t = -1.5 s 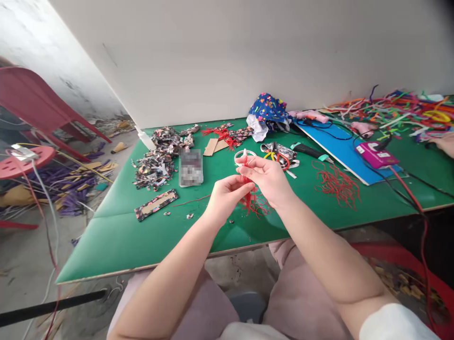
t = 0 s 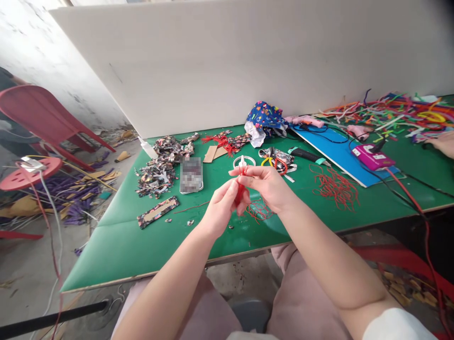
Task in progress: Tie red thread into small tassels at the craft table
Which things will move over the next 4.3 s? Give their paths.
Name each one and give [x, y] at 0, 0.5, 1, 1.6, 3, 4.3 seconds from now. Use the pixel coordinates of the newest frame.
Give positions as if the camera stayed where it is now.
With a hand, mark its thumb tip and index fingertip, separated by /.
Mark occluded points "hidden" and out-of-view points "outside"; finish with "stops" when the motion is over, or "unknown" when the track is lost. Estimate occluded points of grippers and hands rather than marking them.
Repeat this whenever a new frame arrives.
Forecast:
small red thread tassel: [241, 186] [243, 181] [233, 177] [238, 182] stops
left hand: [239, 182]/[249, 190] [243, 184]/[248, 192] [234, 181]/[241, 182] [239, 184]/[244, 191] [238, 183]/[239, 192] [242, 186]/[240, 169]
right hand: [238, 179]/[237, 180] [238, 179]/[242, 183] [235, 183]/[228, 175] [236, 178]/[239, 175] [233, 180]/[233, 179] [237, 178]/[236, 177]

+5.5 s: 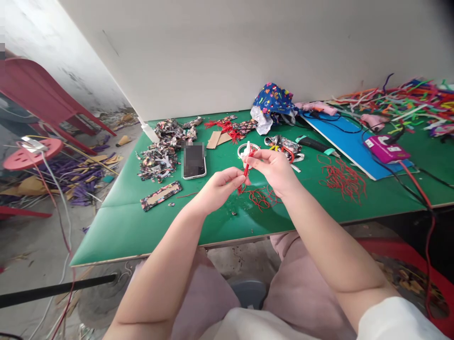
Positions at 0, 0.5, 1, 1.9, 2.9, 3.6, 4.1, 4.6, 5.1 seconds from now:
small red thread tassel: [245, 175] [232, 175] [218, 170] [226, 180] [233, 184] [227, 175] [222, 172] [231, 170] [230, 179]
left hand: [247, 178]/[250, 186] [234, 167]/[238, 164] [216, 157]/[218, 157] [229, 170]/[232, 174] [239, 166]/[240, 169] [226, 164]/[229, 163] [222, 159]/[225, 157] [235, 167]/[238, 169] [228, 164]/[231, 166]
right hand: [244, 158]/[245, 161] [236, 164]/[232, 165] [224, 178]/[224, 183] [230, 177]/[227, 175] [228, 178]/[224, 176] [227, 176]/[227, 187] [225, 184]/[221, 182] [230, 174]/[225, 174] [227, 176]/[230, 188]

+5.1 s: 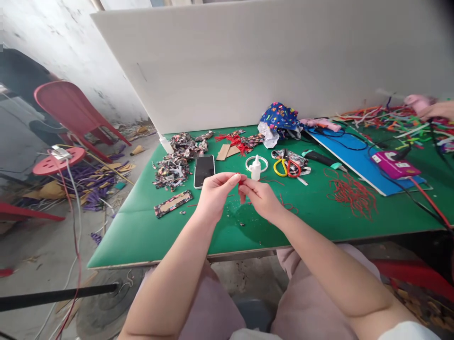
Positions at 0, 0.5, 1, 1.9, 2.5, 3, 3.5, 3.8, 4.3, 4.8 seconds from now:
small red thread tassel: [242, 190] [228, 182] [241, 194] [240, 192] [242, 190] [241, 189] [249, 187] [252, 193] [250, 189] [244, 195]
left hand: [241, 176]/[243, 178] [228, 168]/[232, 171] [244, 181]/[247, 186] [244, 192]/[244, 196] [243, 192]/[244, 196] [244, 184]/[243, 185] [246, 187]/[245, 188] [247, 190]/[249, 189] [247, 191]/[246, 190] [248, 194]/[249, 198]
right hand: [239, 187]/[241, 199] [237, 193]/[236, 200] [244, 190]/[235, 189] [241, 187]/[233, 187] [245, 186]/[246, 189] [250, 181]/[246, 181] [251, 185]/[245, 182] [251, 178]/[247, 196] [249, 189]/[249, 191] [253, 188]/[252, 195]

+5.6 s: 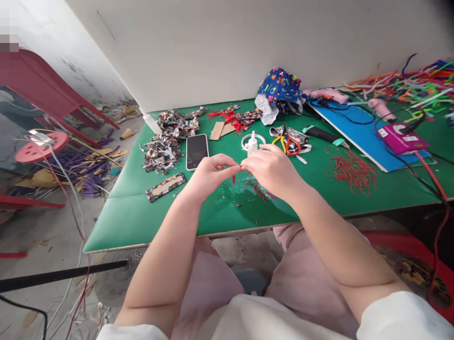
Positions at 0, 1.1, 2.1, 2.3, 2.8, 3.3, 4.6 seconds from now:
small red thread tassel: [236, 174] [231, 167] [236, 174] [236, 178] [234, 172] [158, 149] [151, 145]
left hand: [242, 167]/[242, 171] [226, 153]/[229, 155] [240, 159]/[242, 158] [239, 160]/[241, 159] [233, 161]/[237, 160] [151, 137]/[155, 137] [144, 138]/[146, 137]
right hand: [245, 164]/[243, 168] [240, 165]/[236, 172] [232, 170]/[228, 165] [233, 169]/[230, 172] [230, 166]/[231, 179] [190, 164]/[192, 158] unknown

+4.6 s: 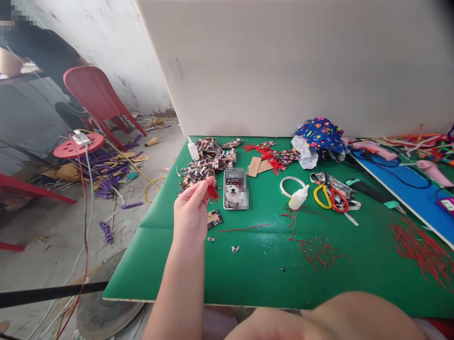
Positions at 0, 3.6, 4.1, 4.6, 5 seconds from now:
small red thread tassel: [211, 190] [260, 209] [258, 208] [258, 209] [272, 218]
left hand: [207, 182]/[207, 180] [259, 204]/[257, 200] [257, 204]/[256, 200] [258, 205]/[257, 200] [274, 212]/[274, 209]

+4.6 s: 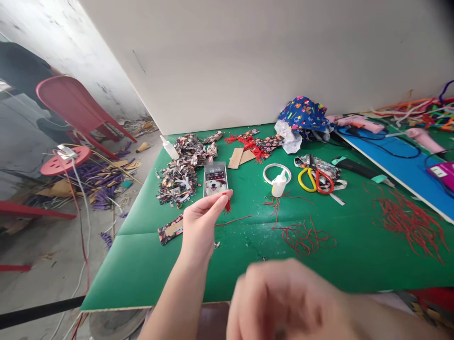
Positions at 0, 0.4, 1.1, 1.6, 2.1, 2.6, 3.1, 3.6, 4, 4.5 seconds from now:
small red thread tassel: [228, 202] [243, 210] [243, 210] [244, 212] [244, 204] [247, 207] [249, 205] [226, 207] [245, 210] [245, 217]
left hand: [226, 198]/[227, 193] [243, 204]/[244, 200] [243, 204]/[246, 200] [244, 206]/[247, 201] [247, 208]/[247, 205] [251, 211]/[251, 209] [250, 208]/[251, 208] [221, 195]/[220, 194] [245, 206]/[244, 205] [242, 204]/[243, 205]

